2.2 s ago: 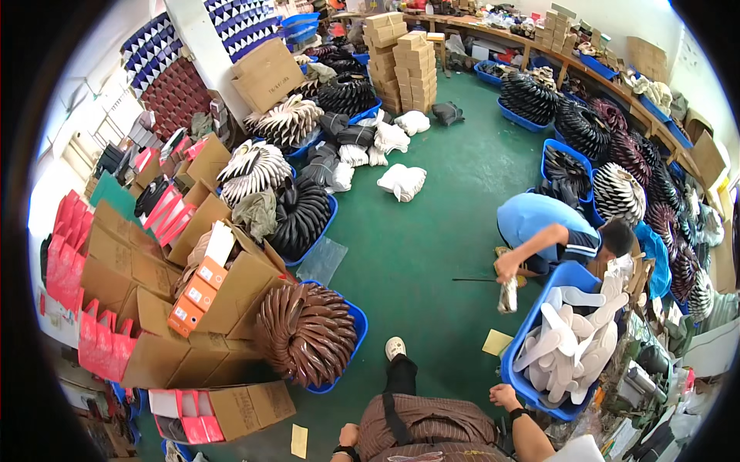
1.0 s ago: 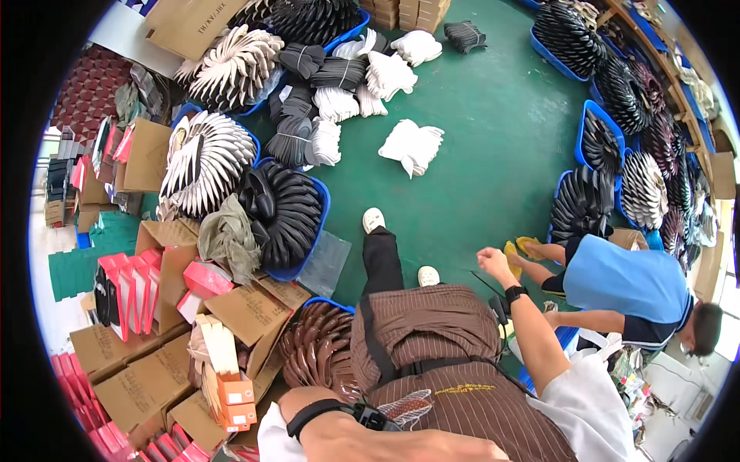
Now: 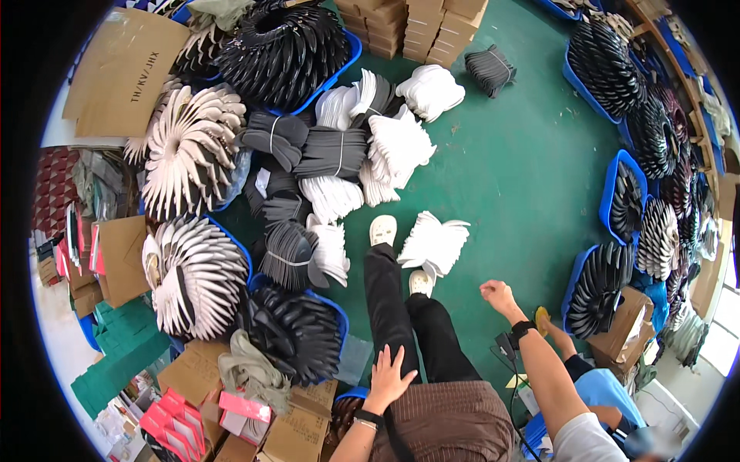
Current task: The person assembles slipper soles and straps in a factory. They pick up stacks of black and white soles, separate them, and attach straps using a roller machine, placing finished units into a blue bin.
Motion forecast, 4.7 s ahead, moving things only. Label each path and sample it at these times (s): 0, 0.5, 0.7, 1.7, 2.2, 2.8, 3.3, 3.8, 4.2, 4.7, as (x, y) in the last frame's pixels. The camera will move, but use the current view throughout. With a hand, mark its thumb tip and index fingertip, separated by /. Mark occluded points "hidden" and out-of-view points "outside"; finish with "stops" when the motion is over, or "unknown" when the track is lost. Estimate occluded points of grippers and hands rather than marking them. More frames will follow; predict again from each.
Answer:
bundle of white insoles: (400, 148) (400, 148) (405, 142) (385, 213) (328, 257) (325, 320) (324, 308) (307, 275) (316, 255) (339, 210)
bundle of dark grey insoles: (332, 152) (332, 152) (332, 152) (332, 152) (332, 152) (340, 154) (367, 160) (411, 169) (432, 182) (463, 204)
left hand: (415, 373)/(401, 347) (364, 324)/(366, 321) (348, 321)/(345, 319) (387, 257)/(350, 223) (353, 293)/(325, 298) (375, 332)/(355, 342) (365, 322)/(340, 330) (329, 304)/(291, 299) (321, 278)/(279, 262) (339, 239)/(299, 203)
right hand: (482, 290)/(482, 288) (435, 170)/(441, 165) (428, 148)/(437, 142) (397, 254)/(402, 253) (360, 294)/(354, 290) (336, 172)/(324, 145) (363, 166)/(359, 132) (416, 183)/(421, 134) (450, 194)/(461, 147) (492, 200)/(520, 169)

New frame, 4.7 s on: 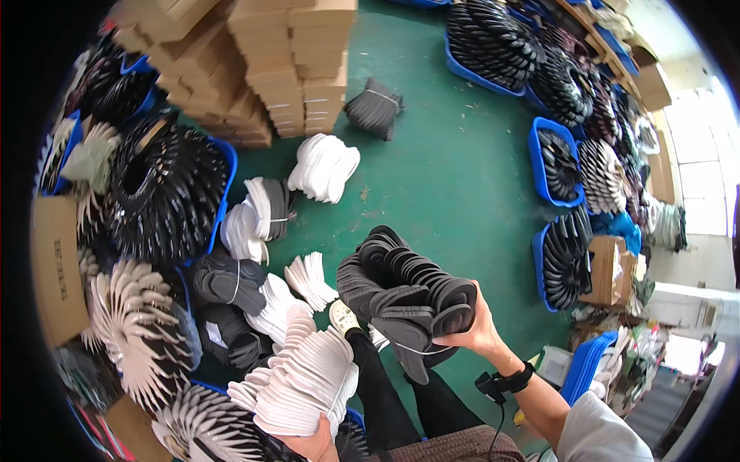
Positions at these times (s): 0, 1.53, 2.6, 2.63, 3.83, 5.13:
bundle of white insoles: (301, 379) hidden (412, 374) (405, 373) (306, 296) (525, 231)
bundle of dark grey insoles: (405, 298) hidden (389, 214) stops
bundle of dark grey insoles: (373, 110) (373, 110) (373, 110) (373, 110) (373, 110) (431, 78)
left hand: (318, 410)/(269, 406) (470, 377)/(468, 341) (412, 404)/(380, 383) (407, 404)/(372, 383) (323, 281)/(273, 262) (505, 225)/(478, 250)
right hand: (435, 340)/(451, 283) (501, 387)/(499, 384) (483, 401)/(484, 389) (481, 397)/(482, 385) (414, 155)/(413, 154) (448, 105)/(460, 106)

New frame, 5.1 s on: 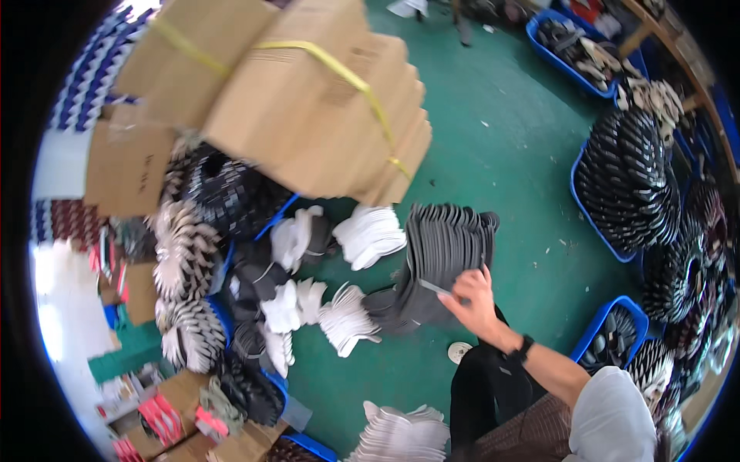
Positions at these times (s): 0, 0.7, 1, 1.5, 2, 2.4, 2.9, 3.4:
bundle of white insoles: (401, 437) outside outside outside outside outside outside outside
bundle of dark grey insoles: (445, 260) outside outside outside outside outside outside outside
left hand: (393, 420)/(355, 416) outside outside outside outside outside outside outside
right hand: (442, 300)/(460, 305) outside outside outside outside outside outside outside

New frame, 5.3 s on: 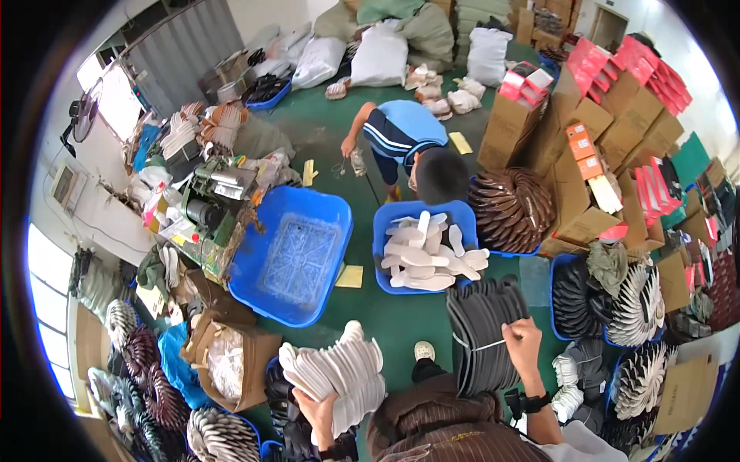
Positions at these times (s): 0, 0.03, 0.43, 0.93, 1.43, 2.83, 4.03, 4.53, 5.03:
bundle of white insoles: (335, 375) (335, 375) (333, 347) (325, 316) hidden hidden (204, 136) (191, 164) (191, 164)
bundle of dark grey insoles: (488, 335) (488, 330) (479, 296) (439, 259) (409, 238) (407, 147) (313, 91) (267, 105) (238, 138)
left hand: (332, 398)/(305, 388) (332, 395)/(305, 383) (327, 379)/(300, 364) (284, 356)/(278, 334) unknown
right hand: (502, 333)/(507, 342) (503, 326)/(509, 335) (493, 282)/(500, 290) (457, 243)/(466, 252) (428, 222)/(438, 228) (421, 141)/(430, 145) (320, 76)/(326, 76) (269, 92)/(274, 91) (236, 126)/(239, 121)

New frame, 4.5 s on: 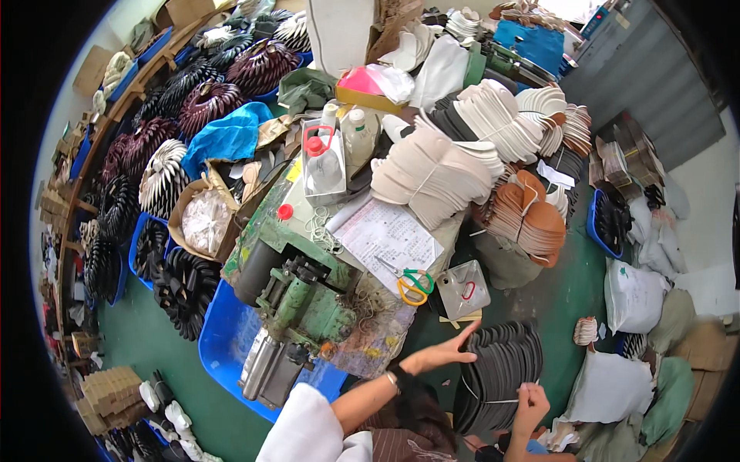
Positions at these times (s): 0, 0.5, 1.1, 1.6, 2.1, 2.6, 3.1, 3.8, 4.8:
bundle of dark grey insoles: (499, 375) (430, 331) (412, 317) (407, 316) (396, 318) (400, 319) (420, 307) (418, 306) (427, 279)
left hand: (472, 347)/(473, 312) (379, 361)/(377, 332) (376, 342)/(336, 346) (373, 348)/(339, 345) (370, 354)/(344, 347) (372, 350)/(354, 340) (391, 349)/(377, 329) (399, 360)/(388, 334) (410, 323)/(406, 305)
right hand: (524, 387)/(522, 394) (452, 333)/(463, 339) (394, 343)/(395, 300) (385, 359)/(376, 304) (382, 350)/(386, 296) (385, 347)/(387, 298) (405, 343)/(399, 292) (405, 333)/(391, 278) (429, 331)/(404, 277)

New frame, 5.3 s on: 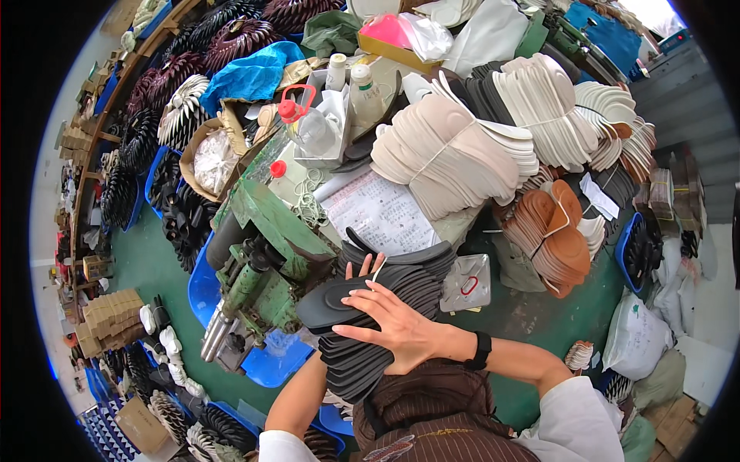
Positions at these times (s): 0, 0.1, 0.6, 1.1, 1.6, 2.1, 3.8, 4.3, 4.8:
bundle of dark grey insoles: (399, 277) (402, 275) (397, 311) (395, 292) (398, 279) stops
loose stack of dark grey insoles: (353, 335) (350, 328) (438, 185) (530, 259) (535, 273) (260, 389) (238, 413) (246, 411) (229, 395)
few dark grey insoles: hidden hidden hidden hidden hidden hidden (275, 379) (271, 350) hidden
left hand: (376, 294)/(383, 264) (374, 304)/(383, 272) (377, 327)/(387, 287) (372, 316)/(382, 300) (365, 314)/(374, 281) (359, 453)/(251, 407) (218, 427)/(219, 409) (226, 424)/(231, 402) (238, 414)/(219, 401)
right hand: (383, 370)/(337, 327) (382, 368)/(338, 325) (417, 243)/(516, 157) (534, 271)/(594, 238) (532, 288)/(595, 250) (333, 435)/(334, 382) (271, 375)/(267, 356) (278, 374)/(279, 358) (260, 427)/(251, 394)

